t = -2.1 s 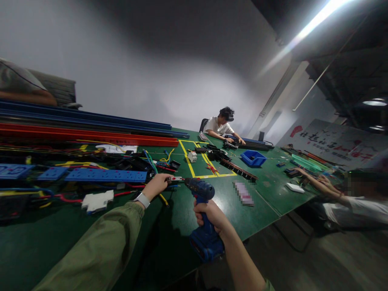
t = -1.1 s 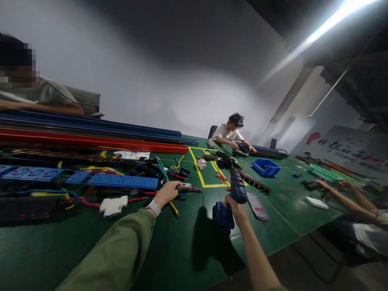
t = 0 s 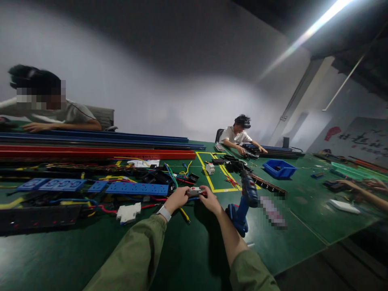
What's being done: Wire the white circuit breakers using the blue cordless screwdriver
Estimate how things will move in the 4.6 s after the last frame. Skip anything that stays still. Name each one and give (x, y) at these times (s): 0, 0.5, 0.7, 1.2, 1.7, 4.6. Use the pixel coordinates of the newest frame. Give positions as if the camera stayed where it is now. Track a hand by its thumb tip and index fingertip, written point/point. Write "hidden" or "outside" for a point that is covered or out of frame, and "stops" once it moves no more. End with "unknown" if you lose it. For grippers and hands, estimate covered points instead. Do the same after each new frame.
white circuit breaker: (194, 192) (194, 192) (194, 192) (195, 191) (208, 180) hidden
blue socket strip with wires: (102, 187) (102, 187) (107, 188) (109, 187) (115, 165) (8, 178)
left hand: (188, 195)/(193, 191) (178, 186)/(180, 178) (155, 190)/(156, 180) (140, 196)/(146, 181) (144, 175)/(153, 161) (129, 197)/(131, 196)
right hand: (201, 196)/(200, 187) (200, 194)/(200, 190) (201, 193)/(199, 189) (202, 191)/(200, 188) (213, 184)/(212, 179) (189, 166)/(186, 168)

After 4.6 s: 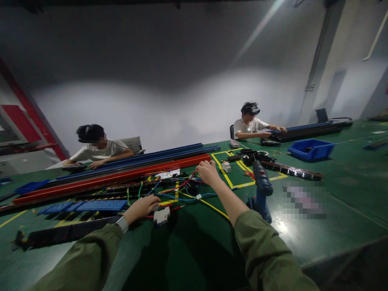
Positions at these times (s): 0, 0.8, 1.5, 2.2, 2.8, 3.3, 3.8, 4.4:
white circuit breaker: (226, 167) (226, 167) (224, 171) (222, 175) (219, 181) (217, 193) (219, 194) (220, 200)
red and blue wires: (185, 200) (199, 188) (191, 184) (187, 186) (184, 190) (186, 191) (194, 192) (205, 201)
left hand: (159, 203)/(160, 202) (207, 191)/(209, 193) (207, 195)/(209, 195) (207, 195)/(211, 192) (206, 195)/(209, 193) (208, 195)/(209, 192) (211, 197)/(215, 192) (220, 203)/(219, 199)
right hand: (198, 169)/(197, 171) (218, 170)/(218, 169) unknown

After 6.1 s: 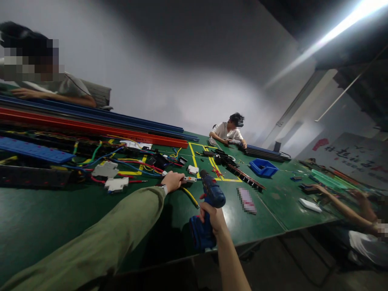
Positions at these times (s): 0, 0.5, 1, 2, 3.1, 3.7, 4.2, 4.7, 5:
red and blue wires: (170, 177) (166, 175) (165, 173) (163, 173) stops
right hand: (201, 202)/(202, 197) (199, 206)/(198, 200) (198, 206)/(197, 200) (197, 206)/(197, 204) stops

